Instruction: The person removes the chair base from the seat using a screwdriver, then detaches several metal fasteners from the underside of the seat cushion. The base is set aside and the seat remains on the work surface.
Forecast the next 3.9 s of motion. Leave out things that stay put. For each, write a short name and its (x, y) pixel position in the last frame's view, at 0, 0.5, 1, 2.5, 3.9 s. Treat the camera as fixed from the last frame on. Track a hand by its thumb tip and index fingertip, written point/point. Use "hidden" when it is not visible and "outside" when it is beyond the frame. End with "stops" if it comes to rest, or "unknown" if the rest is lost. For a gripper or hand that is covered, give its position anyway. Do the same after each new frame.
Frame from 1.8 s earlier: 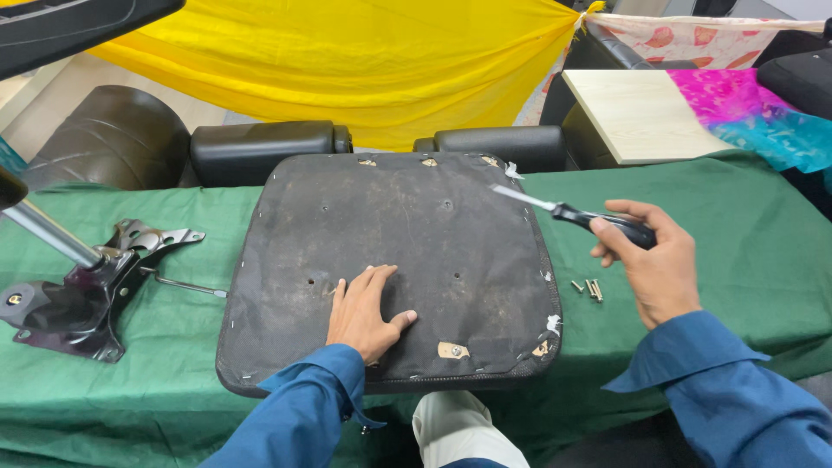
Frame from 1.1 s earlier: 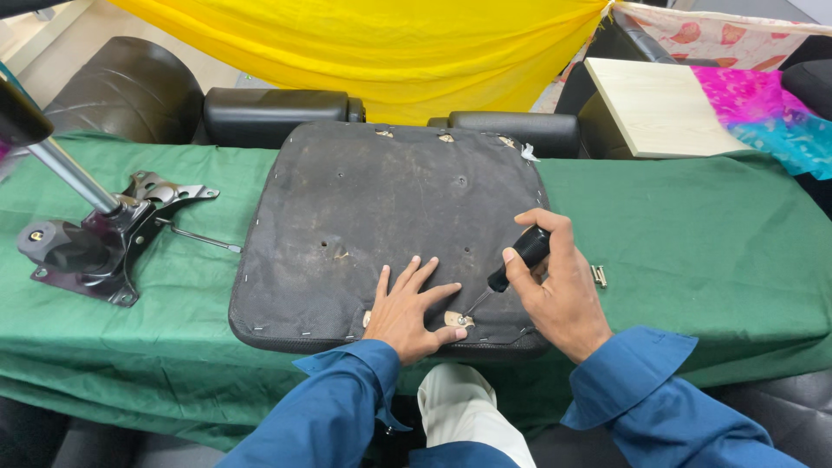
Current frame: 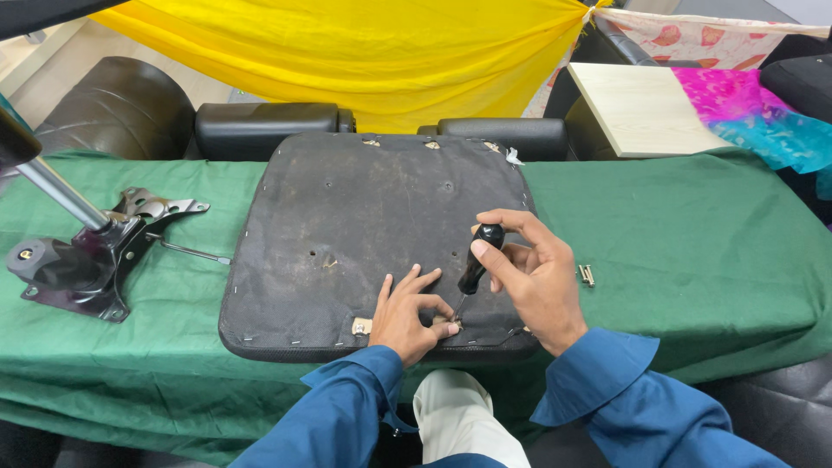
right hand: (477, 249)/(480, 221) (494, 231)/(475, 210) (478, 234)/(475, 216) (491, 227)/(479, 214) (505, 219)/(478, 217)

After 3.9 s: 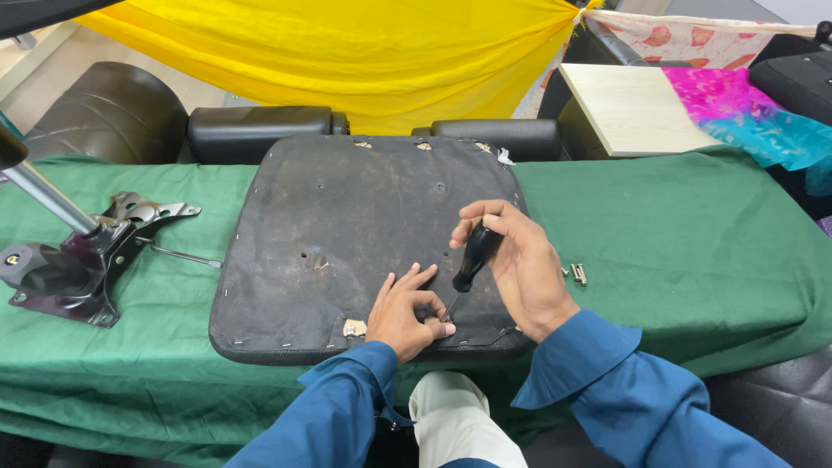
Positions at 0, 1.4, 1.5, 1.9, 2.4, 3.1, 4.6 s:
right hand: (495, 218)/(468, 216) (505, 190)/(477, 224) (492, 198)/(481, 231) (508, 185)/(462, 237) (486, 187)/(458, 233) (505, 183)/(468, 222) (515, 189)/(471, 228)

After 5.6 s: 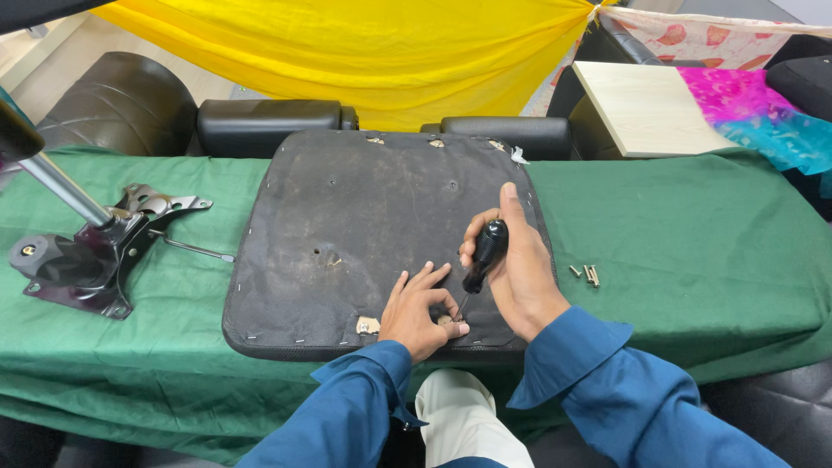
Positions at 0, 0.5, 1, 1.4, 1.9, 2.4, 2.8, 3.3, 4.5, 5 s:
right hand: (515, 189)/(478, 230) (522, 187)/(478, 238) (516, 186)/(477, 241) (501, 190)/(473, 236) (502, 193)/(478, 232) (500, 195)/(477, 233) (532, 186)/(484, 229) (505, 193)/(482, 219) (539, 195)/(485, 227) (528, 187)/(483, 222)

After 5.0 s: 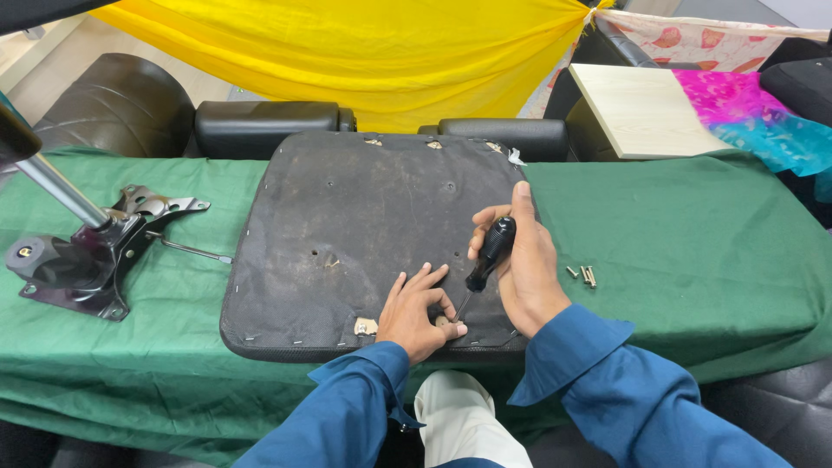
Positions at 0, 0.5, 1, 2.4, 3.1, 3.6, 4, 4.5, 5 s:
black-handled screwdriver: (481, 273) (479, 274) (475, 272) (478, 268) (481, 267) (516, 230) (467, 235) (455, 245) (452, 245)
right hand: (526, 187)/(481, 222) (525, 183)/(481, 226) (512, 187)/(475, 219) (513, 200)/(490, 202) (490, 218)/(494, 203) (573, 195)/(575, 173) (498, 255)/(503, 238) (487, 283)/(499, 265) (472, 313)/(474, 304)

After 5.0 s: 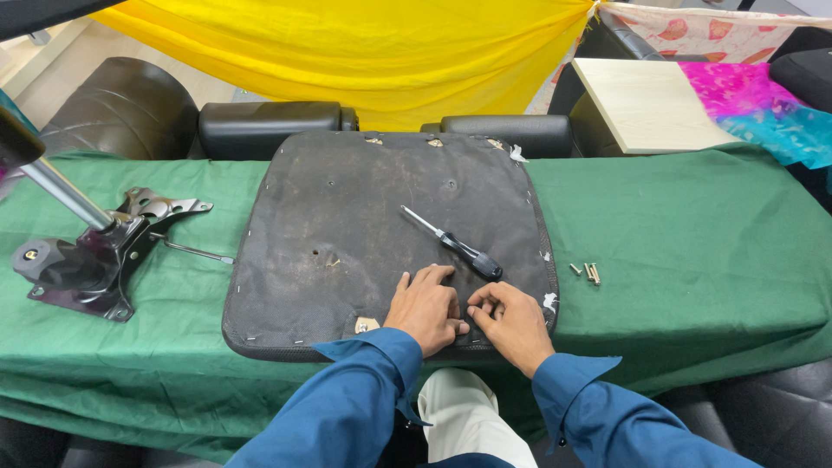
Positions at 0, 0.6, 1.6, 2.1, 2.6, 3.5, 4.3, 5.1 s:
small silver screw: (462, 320) (467, 317) (466, 317) (466, 321) (458, 291) (466, 285) (581, 262) (574, 266)
left hand: (464, 332)/(453, 322) (457, 330)/(459, 319) (453, 325)/(458, 321) (460, 330)/(458, 319) (458, 284)/(458, 290) (461, 283)/(459, 270) (433, 291)/(411, 246) (431, 290)/(411, 248)
right hand: (473, 311)/(475, 302) (474, 316)/(477, 306) (473, 319)/(476, 310) (473, 324)/(474, 310) (463, 298)/(462, 287) (476, 290)/(470, 283) (581, 267)/(586, 262) (578, 269)/(578, 263)

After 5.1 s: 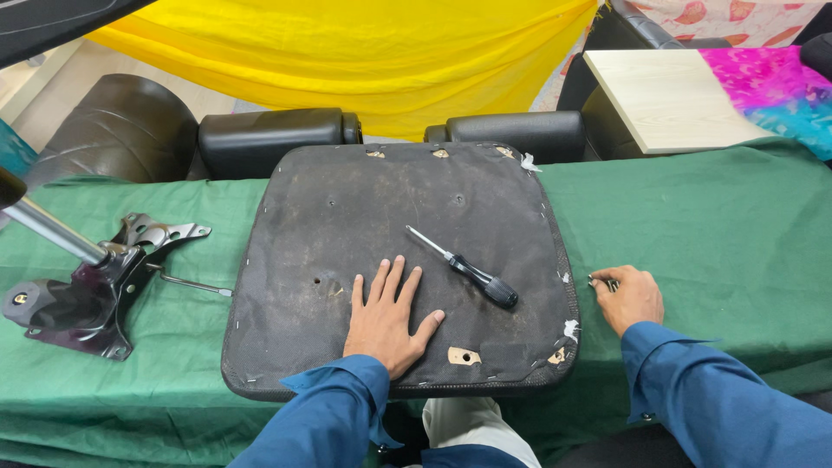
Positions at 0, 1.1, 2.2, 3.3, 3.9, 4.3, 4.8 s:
black-handled screwdriver: (463, 266) (450, 279) (381, 326) (332, 341) (356, 336) (349, 342) (357, 333)
small silver screw: (591, 279) (588, 308) stops
left hand: (438, 315)/(415, 269) (363, 350)/(317, 303) (370, 373)/(333, 330) (375, 358)/(357, 355) stops
right hand: (596, 281)/(595, 274) (473, 301)/(482, 276) (383, 295)/(398, 238) (313, 342)/(306, 286) (354, 309)/(341, 268) (344, 311)/(333, 273) (355, 289)/(345, 264)

